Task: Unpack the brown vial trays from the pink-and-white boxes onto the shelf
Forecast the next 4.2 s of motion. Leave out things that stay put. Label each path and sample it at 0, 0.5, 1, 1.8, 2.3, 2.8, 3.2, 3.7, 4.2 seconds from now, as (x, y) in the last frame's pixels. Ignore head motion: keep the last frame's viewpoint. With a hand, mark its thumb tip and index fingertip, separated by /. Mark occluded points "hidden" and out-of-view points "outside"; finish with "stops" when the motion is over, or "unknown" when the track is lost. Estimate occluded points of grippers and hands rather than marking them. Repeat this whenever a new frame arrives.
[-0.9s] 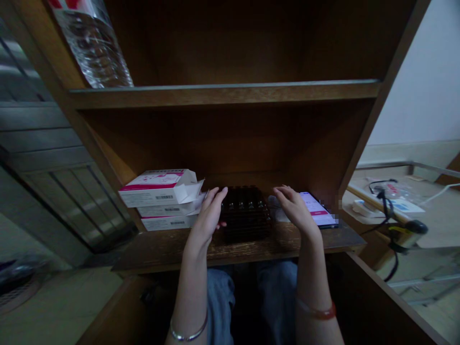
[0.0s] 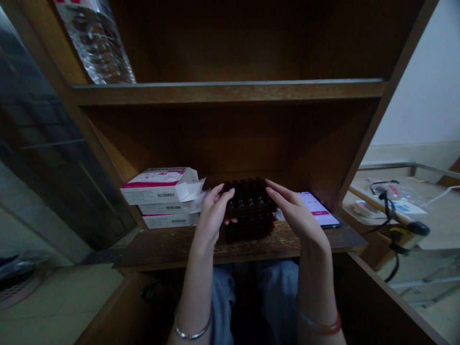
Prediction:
left hand: (234, 190)/(228, 183) (233, 190)/(227, 186) (235, 191)/(229, 187) (230, 188)/(232, 186) (231, 190)/(234, 185) (217, 185)/(216, 199) (224, 190)/(222, 202) stops
right hand: (266, 188)/(263, 179) (265, 191)/(258, 185) (266, 191)/(262, 183) (271, 193)/(264, 186) (273, 195)/(266, 187) (296, 181)/(293, 188) (286, 183)/(291, 196) stops

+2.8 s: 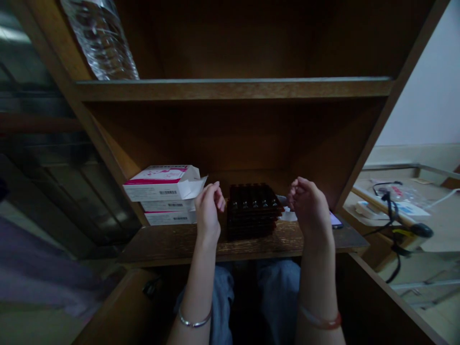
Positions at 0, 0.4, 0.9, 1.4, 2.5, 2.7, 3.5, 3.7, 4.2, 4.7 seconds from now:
left hand: (219, 183)/(218, 197) (226, 188)/(223, 200) (228, 188)/(227, 200) (228, 189)/(226, 200) (254, 215)/(250, 195) (254, 217)/(249, 196) (254, 219)/(239, 182) (253, 218)/(238, 182) (258, 221)/(230, 168) (248, 201)/(237, 176)
right hand: (298, 180)/(296, 187) (288, 181)/(293, 195) (287, 182)/(293, 197) (286, 182)/(293, 198) (269, 210)/(265, 193) (268, 215)/(266, 194) (267, 218)/(264, 192) (268, 217)/(265, 189) (267, 199)/(276, 172) (262, 204)/(269, 182)

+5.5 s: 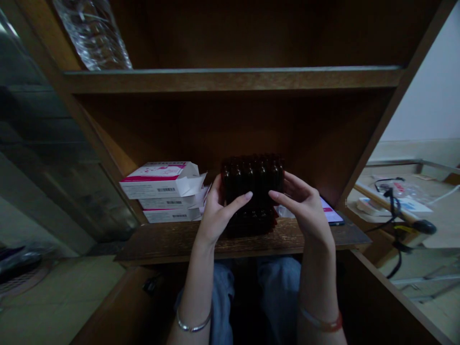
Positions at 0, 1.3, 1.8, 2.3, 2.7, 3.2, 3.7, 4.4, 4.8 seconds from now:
stack of brown vial trays: (252, 180) (260, 184) (262, 195) (252, 183) (255, 187) (252, 180) (240, 178) stops
left hand: (250, 192)/(237, 173) (222, 175)/(228, 168) (253, 206)/(240, 175) (243, 195)/(233, 176) (241, 195)/(243, 182) (221, 175)/(239, 175) (240, 185)/(232, 176) stops
right hand: (270, 194)/(274, 172) (282, 186)/(277, 178) (276, 200)/(278, 179) (280, 193)/(279, 166) (291, 175)/(278, 170) (277, 187)/(286, 159) (284, 185)/(283, 179) (284, 201)/(281, 205) (279, 200)/(278, 202)

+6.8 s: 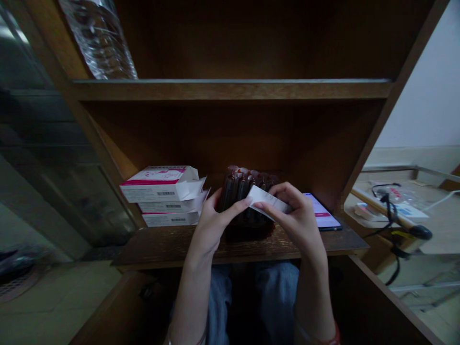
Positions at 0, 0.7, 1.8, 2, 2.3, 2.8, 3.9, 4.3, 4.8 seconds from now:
stack of brown vial trays: (247, 192) (243, 187) (260, 183) (262, 181) (265, 179) (257, 182) (253, 177) (254, 167) (255, 167)
pink-and-white box: (160, 184) (160, 184) (160, 184) (163, 179) (169, 171) (167, 185) (198, 184) (210, 179) (211, 179)
folded white paper leaflet: (267, 200) (256, 190) (277, 186) (279, 185) (278, 184) (270, 196) (256, 197) (260, 189) (258, 189)
left hand: (250, 199)/(243, 188) (253, 200)/(237, 185) (184, 196)/(184, 158) unknown
right hand: (257, 205)/(268, 202) (271, 183)/(270, 184) (264, 186)/(264, 180) (268, 184)/(267, 177) (267, 181)/(270, 177) (250, 193)/(269, 185) (259, 192)/(261, 175) (257, 188)/(262, 188) (266, 189)/(259, 190)

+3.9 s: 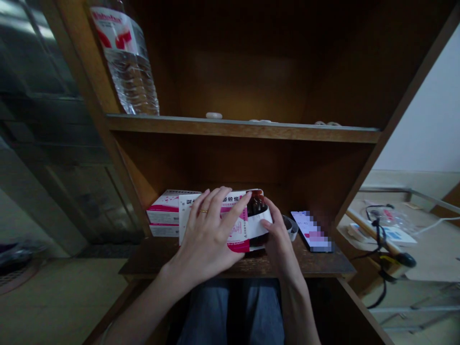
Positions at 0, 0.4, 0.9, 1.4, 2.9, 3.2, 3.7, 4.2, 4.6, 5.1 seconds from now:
pink-and-white box: (215, 221) (224, 212) (223, 209) (231, 209) (241, 208) (253, 188) (246, 187) (245, 200) stops
folded white paper leaflet: (259, 223) (262, 215) (260, 213) hidden hidden hidden hidden hidden hidden hidden
left hand: (239, 236)/(249, 195) (246, 230)/(251, 192) (246, 230)/(251, 193) (249, 230)/(252, 189) (253, 225)/(262, 192) (254, 211)/(230, 179) (247, 186)/(246, 181) (247, 199)/(246, 201) (243, 262)/(244, 219) (244, 242)/(242, 214)
right hand: (262, 221)/(264, 202) (260, 217)/(265, 215) (268, 216)/(261, 214) (268, 222)/(258, 214) (259, 223)/(268, 200) (271, 196)/(278, 183) (254, 185)/(251, 182) unknown

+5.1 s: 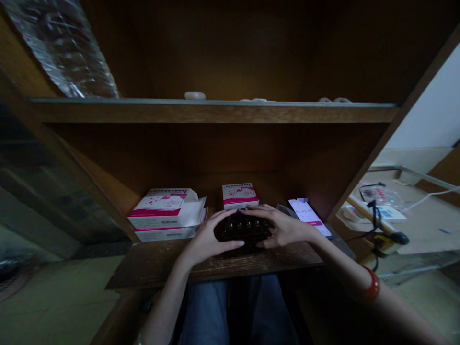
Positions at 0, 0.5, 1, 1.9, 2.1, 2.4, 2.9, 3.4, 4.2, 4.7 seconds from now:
stack of brown vial trays: (244, 229) (245, 228) (246, 227) (246, 214) (249, 204) (246, 202) (250, 204) (247, 221) (240, 199) (246, 212)
left hand: (242, 243)/(238, 211) (241, 233)/(238, 210) (243, 242)/(238, 210) (243, 225)/(237, 205) (242, 212)/(231, 195) (245, 211)/(231, 194) (244, 245)/(216, 183) (230, 218)/(236, 200) (240, 199)/(232, 195) (238, 201)/(236, 196)
right hand: (260, 247)/(241, 211) (258, 243)/(242, 211) (257, 243)/(242, 211) (255, 232)/(249, 200) (255, 220)/(256, 190) (256, 207)/(256, 193) (264, 197)/(258, 197) (269, 196)/(257, 183) (269, 200)/(259, 218) (267, 209)/(253, 190)

